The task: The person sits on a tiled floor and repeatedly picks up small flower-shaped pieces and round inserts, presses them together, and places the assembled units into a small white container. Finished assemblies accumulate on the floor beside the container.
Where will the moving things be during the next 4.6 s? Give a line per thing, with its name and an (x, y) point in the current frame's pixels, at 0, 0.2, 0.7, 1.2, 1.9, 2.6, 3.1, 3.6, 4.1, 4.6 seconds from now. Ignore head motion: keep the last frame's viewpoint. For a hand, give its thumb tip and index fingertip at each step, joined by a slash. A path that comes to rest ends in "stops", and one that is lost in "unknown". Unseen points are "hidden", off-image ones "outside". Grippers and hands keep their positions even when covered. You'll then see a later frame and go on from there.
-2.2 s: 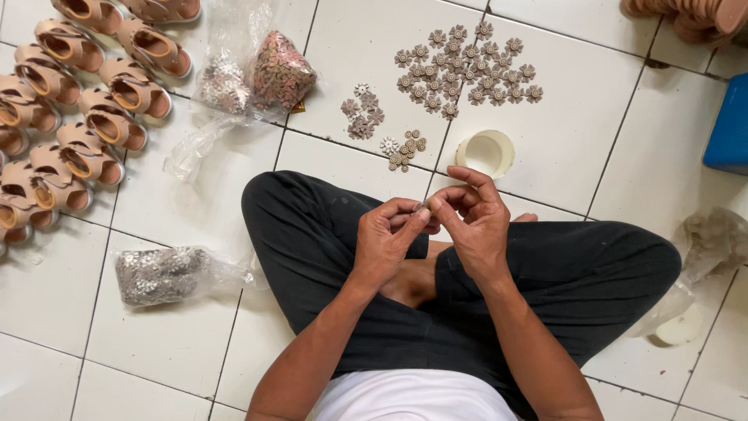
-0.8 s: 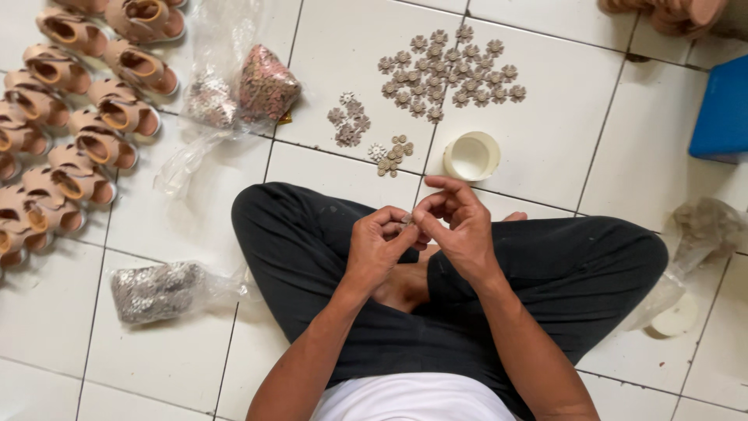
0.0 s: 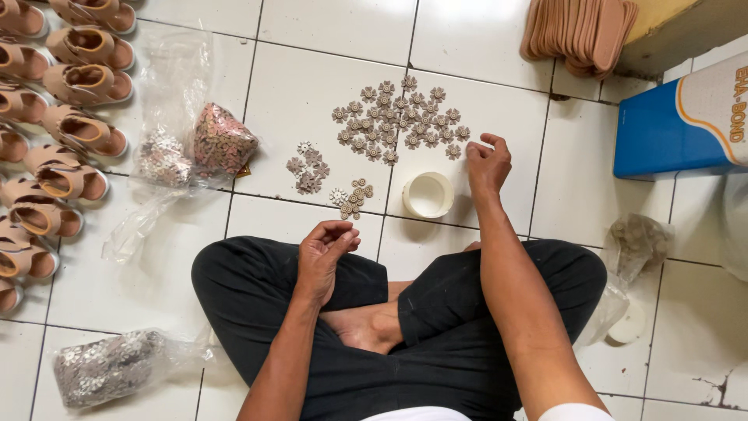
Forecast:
taupe flower piece: hidden hidden hidden hidden (299, 165) (312, 183) (347, 219) (366, 231) (380, 234) (380, 235)
left hand: (351, 235)/(350, 226) (341, 219)/(345, 229) (345, 210)/(348, 212) (309, 176)/(301, 171) (299, 164)/(292, 154) (314, 182)/(313, 177) (340, 229)/(345, 219) (354, 232)/(365, 225) (369, 240)/(378, 229) (371, 242)/(380, 231)
right hand: (467, 135)/(482, 123) (472, 133)/(489, 115) (362, 175)/(358, 149) (425, 203)/(441, 162) (401, 207)/(419, 180) (420, 206)/(430, 200) (426, 213)/(431, 205) (412, 241)/(410, 225) (391, 246)/(377, 236) (391, 248)/(377, 236)

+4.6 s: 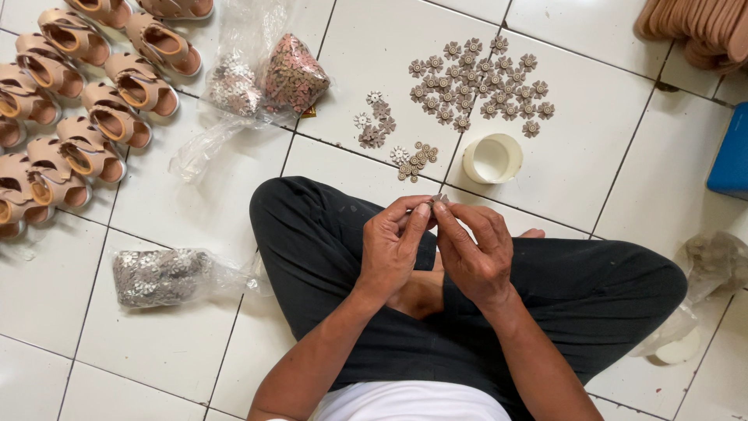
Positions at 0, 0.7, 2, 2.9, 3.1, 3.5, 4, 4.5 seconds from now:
taupe flower piece: (438, 202) (426, 204) (406, 201) (421, 208) (421, 208) (422, 208) (423, 213) (428, 222)
small round tan insert: hidden hidden (447, 193) (422, 209) (421, 209) (422, 209) (423, 213) (428, 222)
left hand: (427, 208)/(437, 199) (414, 202)/(429, 200) (394, 200)/(407, 198) (414, 208)/(429, 205) (415, 210)/(431, 207) (415, 212)/(430, 208) (408, 215)/(425, 211) (427, 226)/(431, 219)
right hand: (445, 218)/(438, 202) (458, 219)/(463, 205) (453, 198)/(467, 175) (427, 217)/(447, 201) (422, 216)/(439, 200) (423, 216)/(440, 200) (443, 214)/(460, 182) (438, 221)/(456, 192)

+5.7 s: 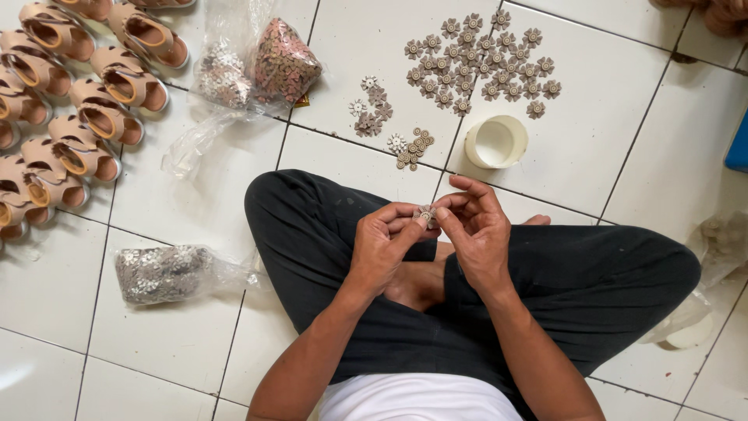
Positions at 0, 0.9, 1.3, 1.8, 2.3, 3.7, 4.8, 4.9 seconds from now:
taupe flower piece: (425, 218) (537, 115) (535, 109) stops
small round tan insert: (425, 218) (537, 115) (535, 109) stops
left hand: (423, 220)/(429, 211) (397, 190)/(399, 179) (403, 190)/(406, 177) (364, 142)/(368, 169) (388, 160)/(381, 144) (397, 157)/(409, 162) (384, 158)/(391, 157) (386, 159)/(392, 156)
right hand: (440, 212)/(451, 181) (526, 97)/(550, 80) (542, 93)/(560, 71) (427, 155)/(431, 126) (400, 145)/(401, 111) (429, 174)/(436, 149) (478, 164)/(499, 149) (482, 170)/(496, 161)

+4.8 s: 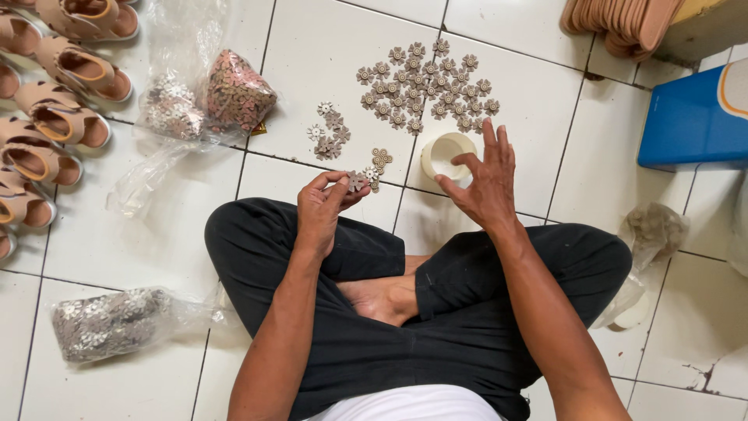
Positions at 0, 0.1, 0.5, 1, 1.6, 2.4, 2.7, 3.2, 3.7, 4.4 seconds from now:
taupe flower piece: (355, 181) (359, 182) (371, 200) (386, 205) (384, 209) (354, 206) (356, 208) (357, 208) (361, 209) (371, 208)
left hand: (346, 179)/(352, 178) (348, 180)/(353, 177) (358, 197)/(370, 195) (373, 206)/(384, 198) (370, 204)/(384, 204) (338, 205)/(354, 206) (340, 206)/(355, 208) (342, 206)/(357, 207) (345, 206)/(361, 208) (359, 203)/(372, 203)
right hand: (435, 178)/(452, 164) (439, 183)/(451, 174) (405, 223)/(401, 210) (396, 217)/(384, 204) (414, 222)/(411, 212) (376, 183)/(378, 155) (382, 180)/(383, 156) (383, 180)/(380, 159) (389, 182)/(389, 161) (386, 215)/(401, 191)

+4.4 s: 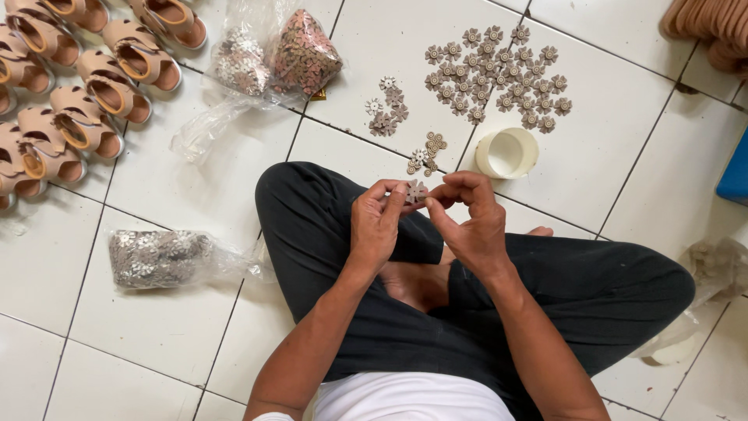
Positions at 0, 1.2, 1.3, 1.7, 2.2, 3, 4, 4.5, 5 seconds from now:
small white plastic cup: (506, 153) (506, 153) (506, 153) (506, 153) (506, 153) (506, 153) (497, 151) (497, 180) (497, 180)
taupe flower piece: (415, 192) (421, 199) (422, 200) (423, 200) (425, 200) (424, 210) (420, 208) (411, 191) (421, 188)
small round tan insert: (428, 198) (421, 199) (422, 200) (423, 200) (425, 200) (425, 210) (416, 196) (411, 190) (422, 187)
left hand: (404, 184)/(417, 187) (408, 193)/(423, 195) (403, 193)/(422, 194) (406, 194)/(425, 197) (411, 196)/(428, 198) (405, 201)/(429, 208) (423, 211)/(423, 208) (388, 177)/(425, 187) (395, 175)/(429, 173)
right hand: (429, 201)/(449, 180) (424, 209)/(440, 185) (434, 204)/(456, 172) (426, 210)/(448, 181) (426, 209)/(438, 190) (437, 205)/(446, 177) (475, 160)/(520, 116) (455, 183)/(475, 148) (436, 186)/(449, 156)

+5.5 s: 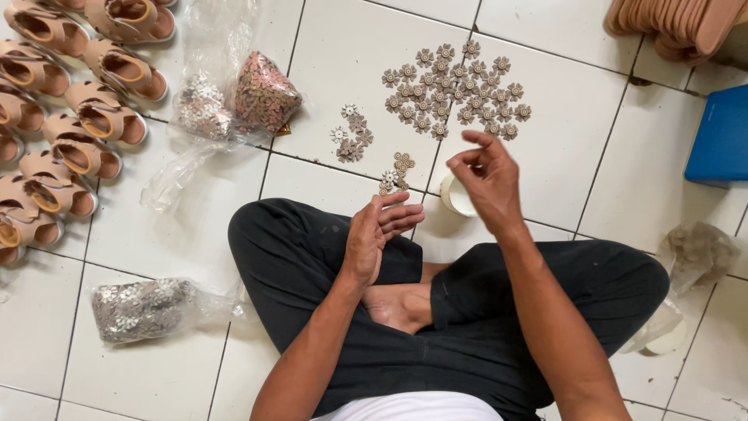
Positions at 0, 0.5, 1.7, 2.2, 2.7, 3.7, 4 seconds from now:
small white plastic cup: (465, 194) (465, 194) (465, 194) (465, 194) (469, 188) (514, 184) (514, 184)
taupe flower piece: (426, 170) (456, 132) stops
small round tan insert: (426, 170) (456, 132) stops
left hand: (373, 198)/(406, 194) (346, 186)/(360, 201) (350, 183)/(358, 180) (357, 188)/(360, 190) (380, 180)/(381, 184) (200, 199)/(205, 189) (278, 256)/(260, 222)
right hand: (453, 160)/(464, 134) (407, 206)/(413, 173) (467, 135)/(482, 93) (475, 116)/(487, 85) (448, 206)/(487, 138) (554, 210)/(568, 184) unknown

